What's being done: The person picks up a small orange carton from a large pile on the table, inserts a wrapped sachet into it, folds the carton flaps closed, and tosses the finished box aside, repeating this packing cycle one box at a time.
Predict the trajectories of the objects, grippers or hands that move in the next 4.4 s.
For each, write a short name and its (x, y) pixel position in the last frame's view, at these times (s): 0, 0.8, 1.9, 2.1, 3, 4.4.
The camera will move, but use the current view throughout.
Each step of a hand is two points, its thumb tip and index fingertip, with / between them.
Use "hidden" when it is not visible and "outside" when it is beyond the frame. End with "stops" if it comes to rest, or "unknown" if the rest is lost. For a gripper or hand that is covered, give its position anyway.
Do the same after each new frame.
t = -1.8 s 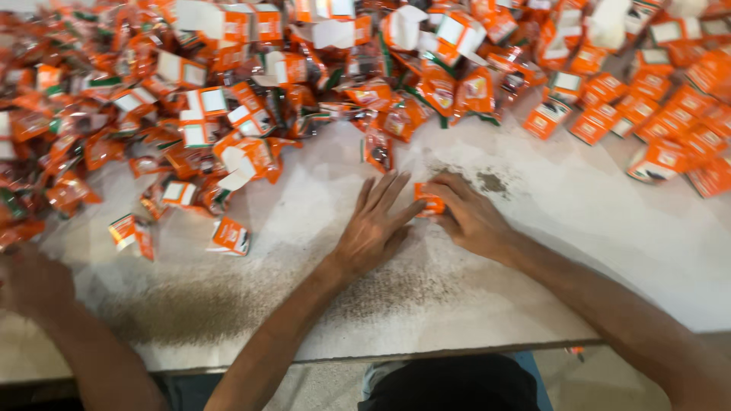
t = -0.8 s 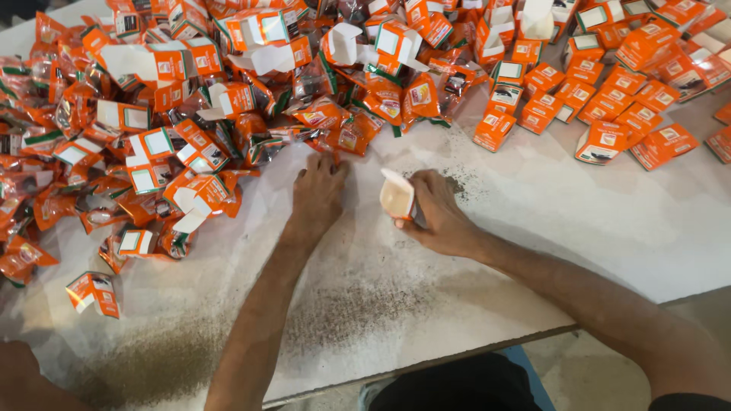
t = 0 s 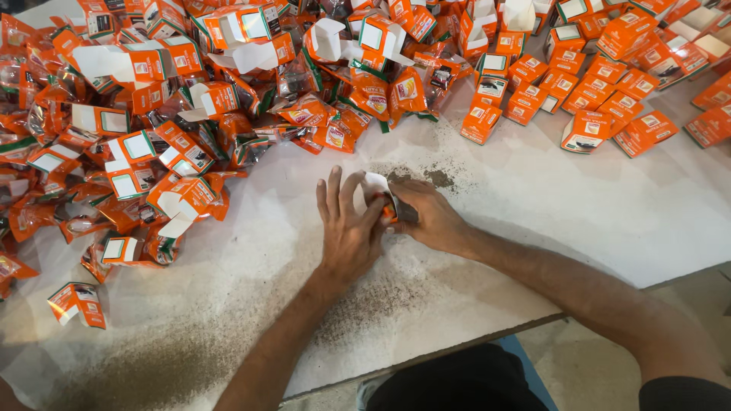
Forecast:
small orange carton: (380, 200) (380, 203) (393, 184) (477, 109) (499, 69) hidden
left hand: (384, 219)/(382, 202) (365, 198)/(373, 196) (373, 239)/(369, 211) (367, 230)/(360, 204) (366, 247)/(357, 220) (443, 263)/(454, 237)
right hand: (387, 231)/(384, 186) (391, 225)/(381, 198) (389, 204)/(386, 167) (464, 130)/(479, 90) outside outside

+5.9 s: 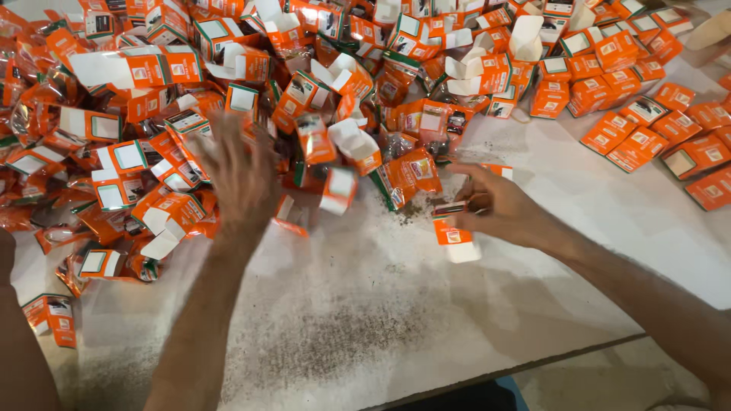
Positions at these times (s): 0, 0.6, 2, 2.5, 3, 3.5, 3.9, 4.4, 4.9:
small orange carton: (455, 232) (443, 270) (401, 250) (402, 254) (401, 251) (411, 258) (482, 231) (612, 164) (612, 164)
small orange carton: (496, 176) (496, 176) (496, 176) (496, 176) (496, 176) (496, 176) (496, 176) (524, 204) (474, 226)
orange wrapped sachet: (408, 178) (403, 168) (399, 255) (402, 254) hidden hidden hidden hidden hidden
orange wrapped sachet: (432, 123) (432, 123) (432, 123) (432, 123) (432, 123) (432, 123) (432, 123) (432, 123) (460, 142)
left hand: (269, 152)/(257, 124) (396, 183)/(417, 138) (408, 259)/(401, 251) (400, 250)/(400, 243) (394, 251)/(402, 228) (406, 272)/(402, 258) (406, 268)/(412, 247) (500, 206)/(507, 189) (453, 157)/(458, 134)
right hand: (455, 222)/(447, 175) (465, 284)/(451, 243) (409, 289)/(408, 245) (413, 282)/(406, 246) (410, 276)/(411, 249) (409, 276)/(414, 247) (475, 251)/(485, 221) (509, 221)/(514, 200) (473, 252)/(485, 224)

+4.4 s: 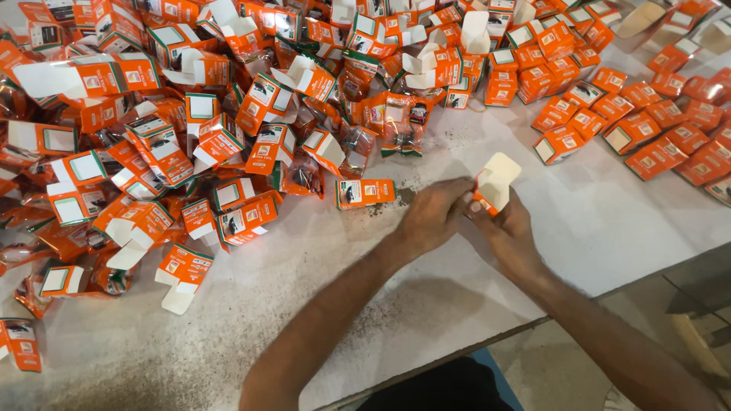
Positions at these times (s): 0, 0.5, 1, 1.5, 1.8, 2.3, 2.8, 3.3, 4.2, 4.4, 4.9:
small orange carton: (490, 192) (445, 217) (382, 230) (382, 237) (380, 234) (384, 235) (386, 242) (388, 240) (525, 111) stops
small orange carton: (365, 193) (365, 193) (365, 193) (365, 193) (365, 193) (365, 193) (365, 193) (365, 193) (405, 206) (399, 215) (381, 221)
orange wrapped sachet: (402, 123) (421, 134) (396, 245) (386, 241) (385, 236) (382, 240) hidden hidden hidden hidden hidden
orange wrapped sachet: hidden hidden (377, 116) (377, 116) (377, 116) (377, 116) (377, 116) (377, 116) (377, 116) (379, 153) (390, 238)
left hand: (464, 193)/(468, 176) (417, 150)/(419, 127) (393, 259)/(388, 232) (381, 233)/(375, 220) (381, 232)/(379, 221) (372, 225)/(379, 225) (387, 257)/(387, 234) (390, 267)/(386, 253) (377, 145)/(354, 120) (377, 158)/(379, 137) (380, 248)/(387, 227)
right hand: (473, 206)/(476, 187) (441, 239)/(451, 211) (396, 262)/(393, 227) (389, 264)/(389, 219) (392, 262)/(397, 216) (399, 260)/(388, 230) (396, 257)/(406, 230) (402, 258)/(393, 243) (411, 228)/(423, 181) (406, 236)/(410, 199) (395, 253)/(392, 216)

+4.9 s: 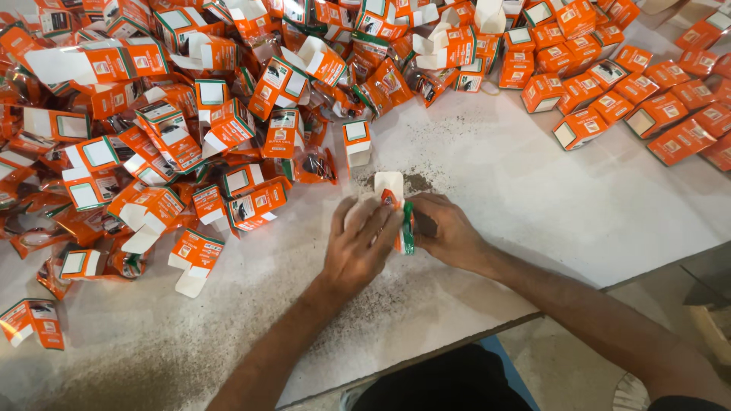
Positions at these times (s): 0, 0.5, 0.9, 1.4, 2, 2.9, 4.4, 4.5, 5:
small orange carton: (392, 205) (390, 218) (388, 215) (390, 218) (396, 221) (514, 92) stops
small orange carton: (358, 142) (358, 142) (358, 142) (358, 142) (358, 142) (416, 197) (391, 218) stops
orange wrapped sachet: (401, 223) (395, 221) (386, 218) hidden hidden hidden hidden hidden hidden
left hand: (390, 234)/(397, 213) (385, 216)/(364, 189) (388, 219)/(387, 204) (386, 214)/(383, 193) (396, 243)/(392, 235) (327, 183)/(339, 146) (391, 229)/(391, 213) (402, 242)/(392, 224) (354, 219)/(350, 195)
right hand: (405, 240)/(402, 203) (401, 242)/(401, 203) (406, 241)/(393, 211) (403, 239)/(403, 219) (402, 239)/(408, 207) (412, 220)/(422, 180) (398, 247)/(395, 205) (400, 245)/(395, 205) (408, 247)/(392, 218)

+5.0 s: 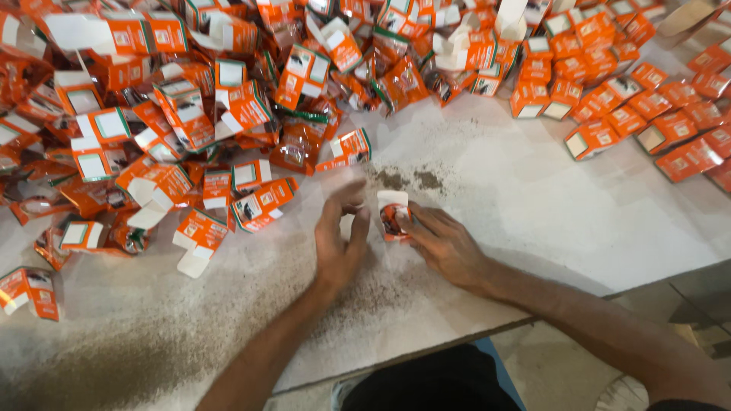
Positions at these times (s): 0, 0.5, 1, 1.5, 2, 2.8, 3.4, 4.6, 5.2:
small orange carton: (394, 217) (403, 222) (402, 222) (467, 147) (506, 103) stops
small orange carton: (347, 150) (347, 150) (347, 150) (355, 146) (414, 199) (403, 198) (402, 198) (399, 206) (399, 208)
orange wrapped sachet: hidden hidden hidden hidden (320, 118) (406, 212) (403, 194) (401, 209) hidden
left hand: (363, 212)/(360, 189) (402, 233)/(400, 211) (395, 241)/(393, 234) (362, 180)/(350, 143) (322, 151)/(313, 112) (398, 229)/(406, 203) (401, 205)/(397, 182) (393, 199)/(401, 185) (401, 203)/(403, 191)
right hand: (412, 245)/(399, 215) (407, 239)/(415, 212) (403, 243)/(416, 207) (434, 199)/(456, 158) (406, 229)/(417, 174) (405, 234)/(411, 196) (402, 234)/(409, 190) (407, 231)/(414, 186) (412, 232)/(412, 213)

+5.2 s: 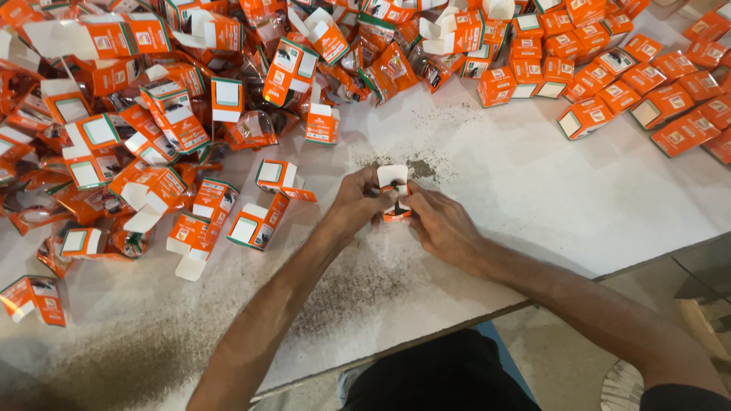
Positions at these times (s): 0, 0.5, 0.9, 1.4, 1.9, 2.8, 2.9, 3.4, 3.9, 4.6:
small orange carton: (394, 198) (400, 203) (404, 203) (480, 126) (509, 106) stops
small orange carton: (281, 179) (281, 179) (281, 179) (291, 182) (406, 173) (381, 201) (380, 202) (378, 204) (379, 206) (385, 208)
left hand: (396, 193)/(397, 181) (397, 217)/(399, 196) (397, 227)/(395, 218) (282, 199)/(278, 160) (317, 164)/(318, 127) (381, 227)/(385, 202) (390, 227)/(382, 203) (378, 195)/(374, 193) (367, 207)/(376, 196) (382, 223)/(380, 208)
right hand: (409, 222)/(406, 202) (408, 219)/(420, 192) (407, 219)/(416, 190) (426, 190)/(444, 147) (397, 193)/(402, 167) (394, 230)/(390, 193) (388, 233)/(387, 193) (388, 232)/(393, 189) (393, 230)/(384, 200) (390, 225)/(402, 198)

